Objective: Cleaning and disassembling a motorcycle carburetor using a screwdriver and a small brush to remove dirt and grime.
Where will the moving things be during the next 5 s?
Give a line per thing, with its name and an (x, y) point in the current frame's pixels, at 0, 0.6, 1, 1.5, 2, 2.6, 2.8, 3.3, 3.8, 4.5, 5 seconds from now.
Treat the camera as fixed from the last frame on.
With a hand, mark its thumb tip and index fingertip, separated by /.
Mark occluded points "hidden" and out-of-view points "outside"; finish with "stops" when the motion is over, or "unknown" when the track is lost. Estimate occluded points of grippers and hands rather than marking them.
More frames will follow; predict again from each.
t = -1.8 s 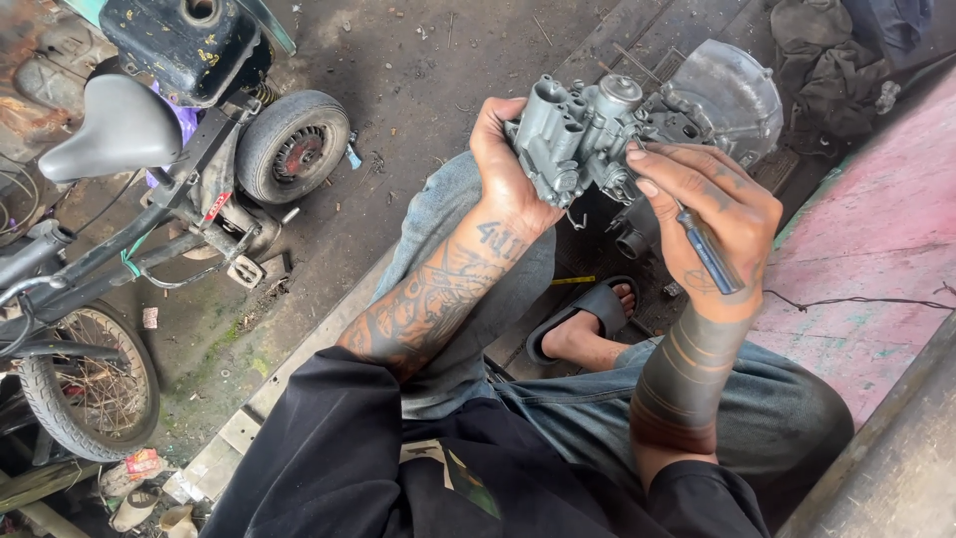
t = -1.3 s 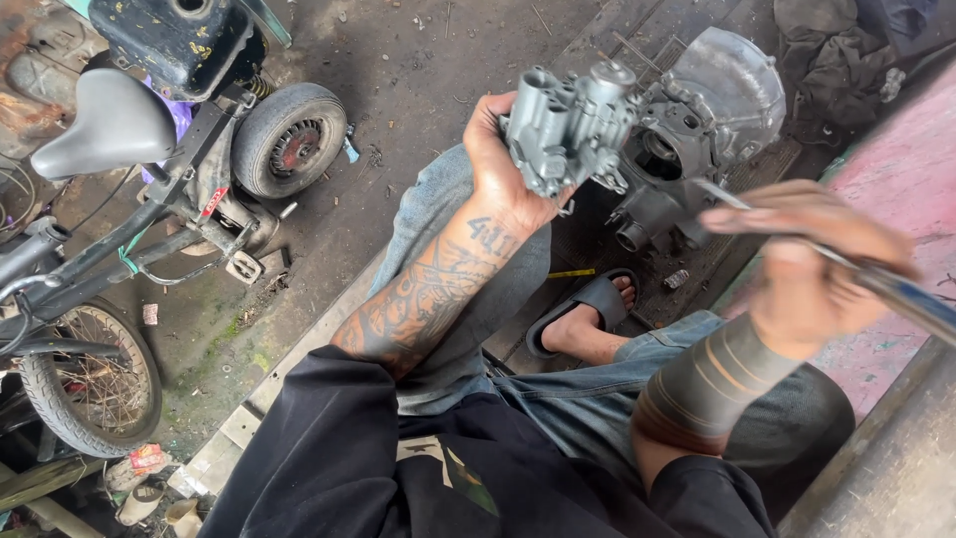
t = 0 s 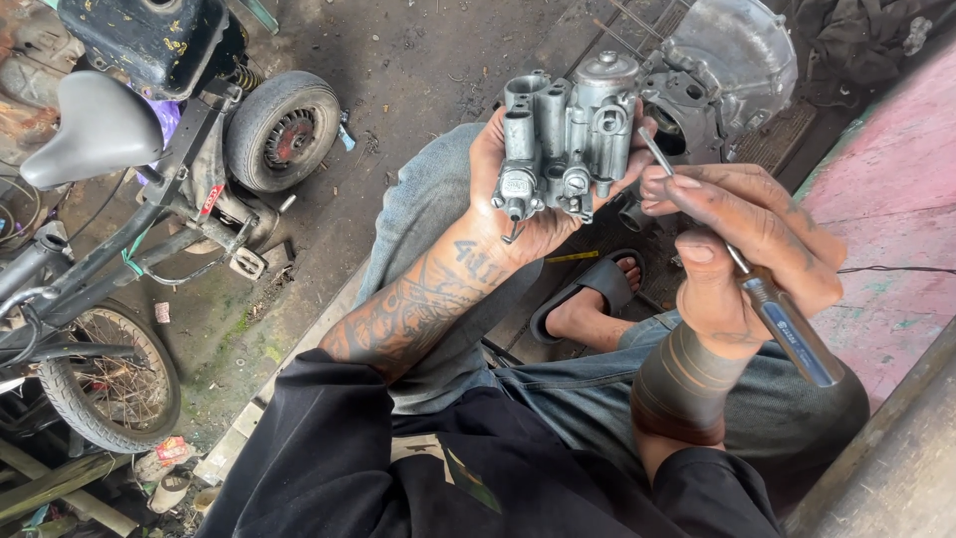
silver metal carburetor: (565, 142) (572, 146) (576, 150) (574, 162) (569, 157) (550, 141) (549, 140) (543, 135) (555, 145) (677, 175) (652, 188)
blue-handled screwdriver: (745, 269) (725, 266) (735, 274) (785, 293) (765, 304) (737, 233) (726, 232) (750, 266) (730, 254) (810, 205) (788, 169)
left hand: (537, 100)/(630, 94) (537, 107)/(623, 100) (530, 112)/(593, 109) (500, 106)/(584, 78) (487, 109)/(565, 71) (466, 106)/(545, 59) (469, 99)/(546, 59) (478, 89)/(542, 62) (479, 94)/(549, 71) (589, 124)/(675, 126) (619, 165)/(667, 135)
right hand: (678, 233)/(680, 189) (660, 235)/(667, 188) (671, 238)/(676, 196) (713, 259)/(714, 214) (693, 250)/(701, 213) (673, 205)/(670, 174) (662, 209)/(660, 177) (685, 231)/(685, 203) (668, 223)/(669, 196) (817, 174)/(789, 128) (804, 151)/(763, 78)

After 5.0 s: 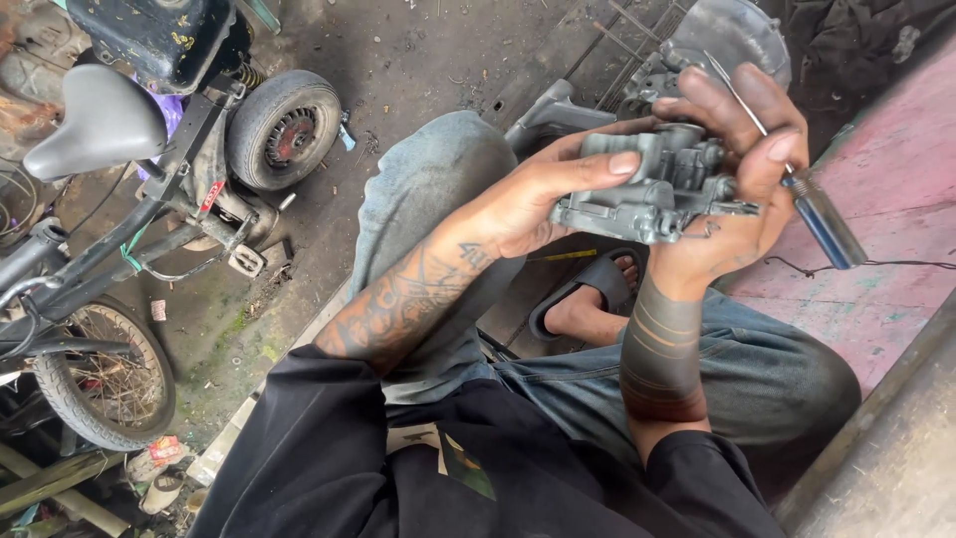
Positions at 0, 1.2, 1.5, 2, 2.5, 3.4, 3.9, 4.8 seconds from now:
silver metal carburetor: (650, 184) (571, 107) (552, 98) (565, 104) (568, 111) (583, 118) (574, 118) (554, 102)
blue-handled screwdriver: (783, 164) (668, 205) (694, 214) (723, 238) (664, 207) (705, 213) (676, 229) (659, 200)
left hand: (618, 159)/(665, 133) (506, 78)/(574, 65) (492, 73)/(560, 60) (508, 77)/(584, 70) (517, 79)/(588, 81) (518, 95)/(570, 89) (507, 86)/(587, 90) (491, 77)/(598, 80)
right hand: (798, 146)/(760, 75) (626, 154)/(634, 141) (635, 164)/(653, 155) (654, 187)/(673, 176) (584, 190)/(590, 180) (625, 199)/(628, 191) (603, 214)/(606, 200) (598, 214)/(592, 195)

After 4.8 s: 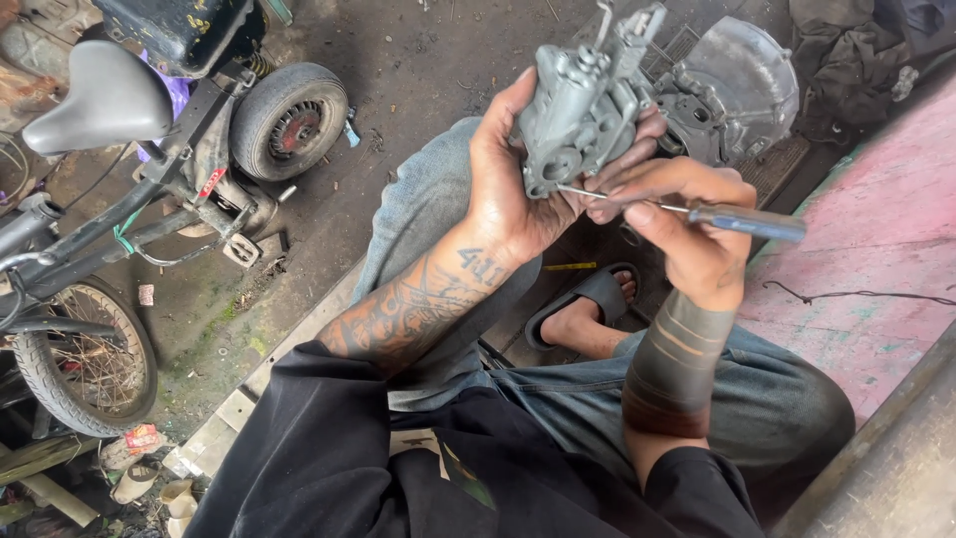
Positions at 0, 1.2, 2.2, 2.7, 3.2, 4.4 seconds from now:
silver metal carburetor: (583, 108) (553, 99) (578, 112) (586, 111) (588, 138) (489, 144)
blue-handled screwdriver: (684, 211) (664, 197) (675, 233) (749, 256) (712, 264) (564, 225)
left hand: (522, 79)/(628, 89) (485, 79)/(583, 66) (508, 85)/(601, 76) (522, 77)/(631, 90) (517, 99)/(625, 120) (429, 117)/(506, 122)
right hand: (622, 221)/(616, 202) (599, 190)/(606, 186) (602, 225)/(606, 211) (657, 223)/(677, 207) (642, 230)/(658, 213) (514, 218)/(505, 199)

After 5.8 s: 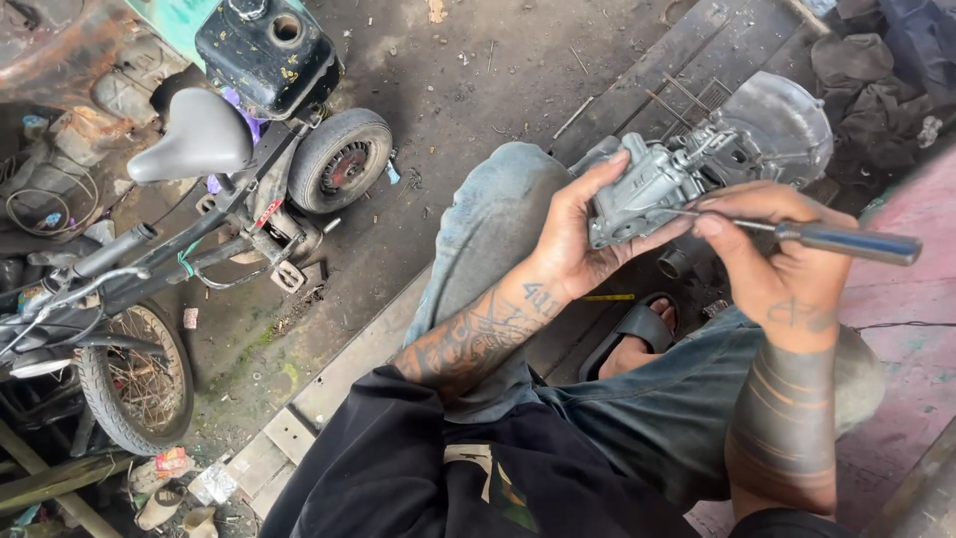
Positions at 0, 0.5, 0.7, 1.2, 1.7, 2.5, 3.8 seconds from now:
silver metal carburetor: (651, 185) (638, 182) (653, 199) (677, 206) (693, 220) (696, 227) (700, 236)
blue-handled screwdriver: (783, 230) (889, 232) (802, 259) (919, 238) (945, 260) (928, 248) (943, 214)
left hand: (616, 159)/(659, 161) (594, 150)/(662, 153) (609, 161)/(672, 169) (630, 166)/(707, 179) (657, 181)/(751, 209) (659, 172)/(750, 214) (665, 178)/(747, 217)
right hand: (695, 224)/(714, 211) (780, 199)/(813, 194) (725, 226)/(745, 212) (805, 213)/(835, 210) (833, 236)/(864, 229) (816, 223)/(846, 219) (817, 212)/(829, 215)

